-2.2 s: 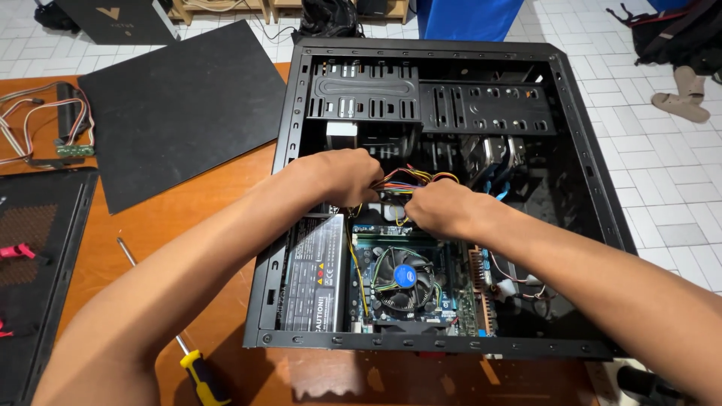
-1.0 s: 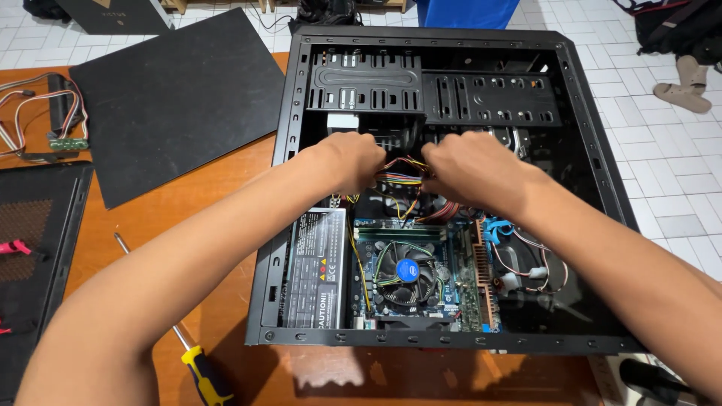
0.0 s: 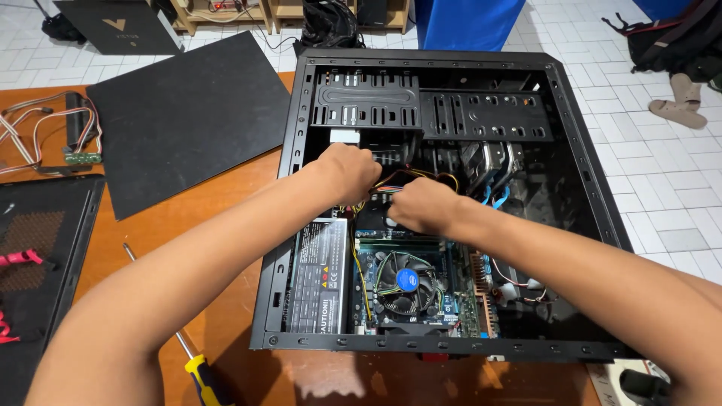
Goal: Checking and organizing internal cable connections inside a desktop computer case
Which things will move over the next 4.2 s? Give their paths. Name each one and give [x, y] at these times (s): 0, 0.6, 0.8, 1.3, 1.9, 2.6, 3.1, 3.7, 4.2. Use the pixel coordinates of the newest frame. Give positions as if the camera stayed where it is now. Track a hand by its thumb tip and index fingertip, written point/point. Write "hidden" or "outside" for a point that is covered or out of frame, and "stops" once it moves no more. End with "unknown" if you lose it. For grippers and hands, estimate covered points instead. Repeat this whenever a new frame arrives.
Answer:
multicolored power cable bundle: [389, 187] [388, 186] [383, 188] [393, 194] [398, 195] [403, 197] [378, 196] [384, 194] [412, 185]
left hand: [365, 196]/[365, 180] [367, 198]/[362, 184] [362, 205]/[359, 194] [367, 205]/[360, 193] [364, 215]/[354, 205] [381, 202]/[374, 194] [358, 199]/[359, 201] [349, 205]/[339, 204] [348, 211]/[344, 211]
right hand: [402, 219]/[411, 216] [394, 206]/[401, 211] [396, 208]/[405, 212] [427, 194]/[431, 191] [436, 202]/[437, 186] [430, 209]/[431, 203] [383, 204]/[380, 196] [356, 214]/[366, 202] [357, 204]/[368, 204]

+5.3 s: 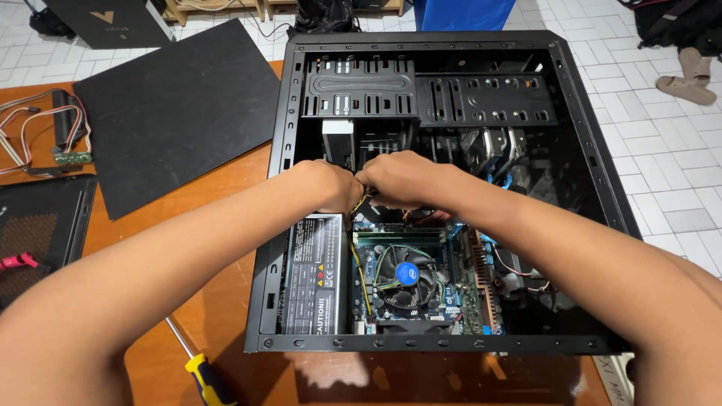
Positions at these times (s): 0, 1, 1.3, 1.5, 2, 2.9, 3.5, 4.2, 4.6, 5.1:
multicolored power cable bundle: [389, 201] [383, 193] [384, 191] [384, 190] [382, 190] [384, 194] [404, 188] stops
left hand: [345, 216]/[338, 200] [354, 225]/[342, 210] [354, 227]/[342, 211] [354, 227]/[342, 212] [354, 222]/[344, 211] [355, 224]/[344, 213] [356, 219]/[345, 207] [372, 209]/[365, 199] [380, 203]/[380, 190] [374, 211]/[362, 198]
right hand: [372, 201]/[371, 194] [393, 206]/[395, 191] [394, 207]/[395, 192] [393, 206]/[396, 192] [393, 207]/[399, 193] [392, 207]/[401, 194] [457, 199]/[452, 193] [448, 213]/[453, 196] [448, 217]/[453, 196] [447, 219]/[452, 195]

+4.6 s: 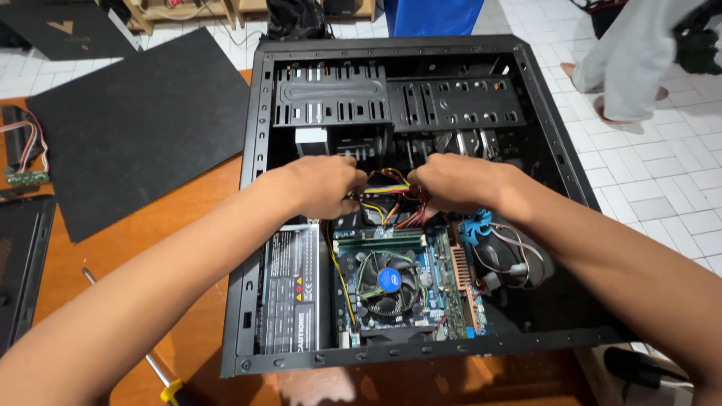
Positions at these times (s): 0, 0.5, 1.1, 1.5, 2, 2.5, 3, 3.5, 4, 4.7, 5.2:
multicolored power cable bundle: [388, 191] [386, 190] [385, 192] [387, 191] [386, 188] [385, 193] [386, 192] [391, 191] [412, 193] [410, 193] [420, 193]
left hand: [357, 209]/[358, 196] [352, 218]/[339, 205] [348, 212]/[333, 203] [349, 215]/[334, 205] [348, 214]/[333, 207] [348, 213]/[327, 209] [348, 212]/[328, 209] [351, 212]/[331, 210] [354, 214]/[337, 205] [350, 211]/[345, 197] [389, 202]/[391, 192]
right hand: [426, 219]/[430, 198] [425, 222]/[429, 198] [426, 220]/[429, 201] [425, 220]/[428, 200] [428, 220]/[432, 201] [426, 220]/[430, 200] [429, 218]/[432, 197] [432, 222]/[434, 202] [475, 207]/[473, 198] [473, 213]/[471, 205] [490, 211]/[512, 213]

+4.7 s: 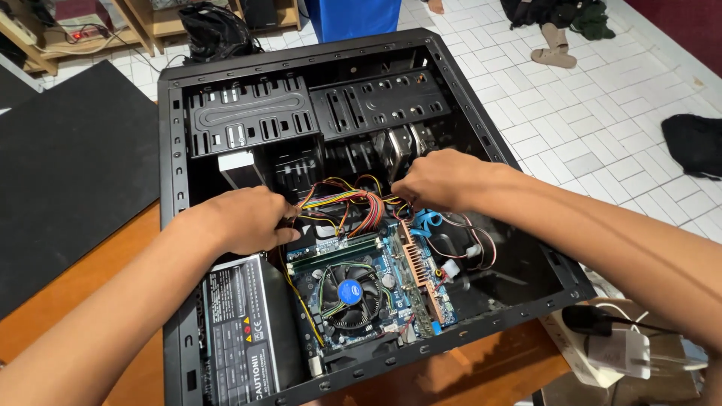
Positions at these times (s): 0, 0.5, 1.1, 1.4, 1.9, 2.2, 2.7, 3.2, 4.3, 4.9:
multicolored power cable bundle: [347, 201] [356, 200] [377, 197] [382, 202] [389, 212] [390, 213] [391, 216] [369, 213] stops
coiled blue SATA cable: [424, 221] [424, 221] [421, 209] [423, 205] [427, 206] [427, 208] [424, 210] [421, 213] [437, 221] [437, 210]
left hand: [292, 231]/[286, 216] [330, 214]/[332, 202] [387, 224]/[386, 215] [386, 223]/[381, 213] [388, 225]/[401, 201] [389, 231]/[393, 210] [389, 229]/[392, 208] [395, 180]/[410, 155] [414, 160]/[414, 150] [401, 168]/[409, 147]
right hand: [418, 206]/[415, 199] [433, 201]/[455, 198] [444, 196]/[452, 198] [450, 191]/[454, 191] [452, 190]/[454, 193] [444, 192]/[436, 191] [439, 218]/[433, 203] [416, 206]/[430, 192] [424, 183]/[425, 181] [423, 175]/[426, 186]

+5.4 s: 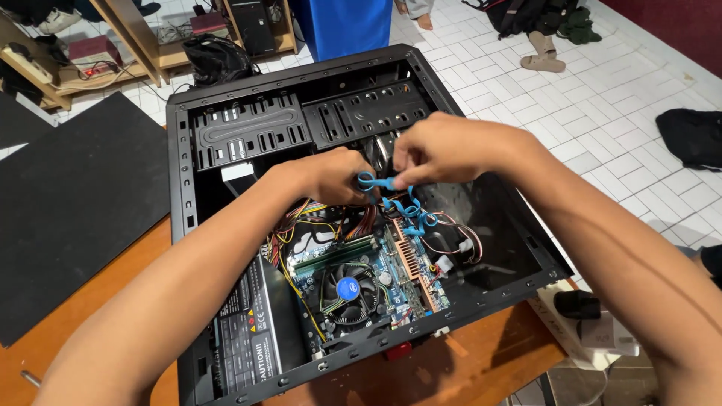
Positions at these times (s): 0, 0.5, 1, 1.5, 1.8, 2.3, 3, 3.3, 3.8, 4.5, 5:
coiled blue SATA cable: [397, 196] [405, 204] [394, 188] [403, 202] [405, 192] [405, 195] [408, 221] [411, 228] stops
left hand: [370, 203]/[363, 196] [389, 199]/[390, 179] [389, 220]/[382, 198] [379, 223]/[365, 211] [383, 217]/[383, 202] [387, 220]/[376, 219] [387, 202]/[385, 212] [380, 193]/[383, 204] [383, 193]/[385, 203] [370, 189]/[375, 194] [379, 198]/[379, 193]
right hand: [399, 187]/[406, 178] [373, 199]/[365, 170] [394, 177]/[398, 173] [378, 191]/[374, 178] [389, 172]/[396, 179] [389, 185]/[392, 174] [388, 216]/[397, 202] [395, 211]/[392, 203] [406, 221]/[387, 198] [401, 200]/[392, 187] [400, 200]/[392, 189]

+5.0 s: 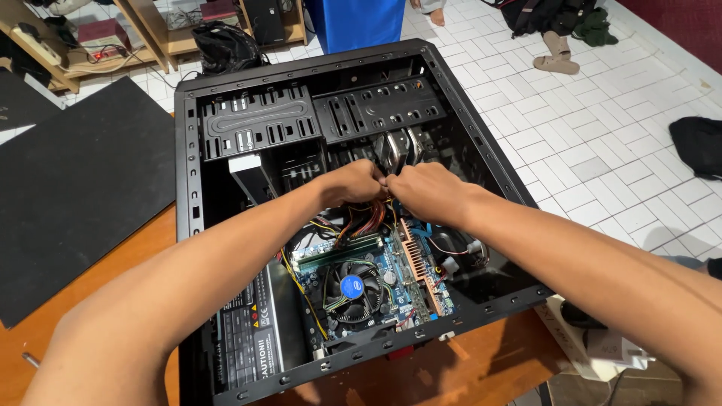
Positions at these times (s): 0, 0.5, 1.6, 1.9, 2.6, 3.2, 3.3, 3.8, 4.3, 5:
coiled blue SATA cable: [420, 228] [421, 224] [400, 197] [393, 199] [391, 192] [406, 201] [407, 202] [413, 203] [417, 207] [418, 209]
left hand: [387, 195]/[386, 189] [394, 192]/[380, 180] [379, 177]/[380, 169] [379, 172]/[380, 164] [378, 171]/[377, 163] [392, 184]/[395, 173] [391, 182]/[392, 173] [398, 168]/[392, 148] [404, 164]/[396, 165] [396, 156]/[393, 151]
right hand: [407, 198]/[400, 186] [407, 206]/[408, 188] [426, 203]/[419, 200] [423, 229]/[417, 227] [416, 198]/[423, 202] [434, 225]/[442, 225] [431, 219]/[441, 220] [397, 179]/[401, 173] [397, 177]/[405, 164] [394, 176]/[404, 165]

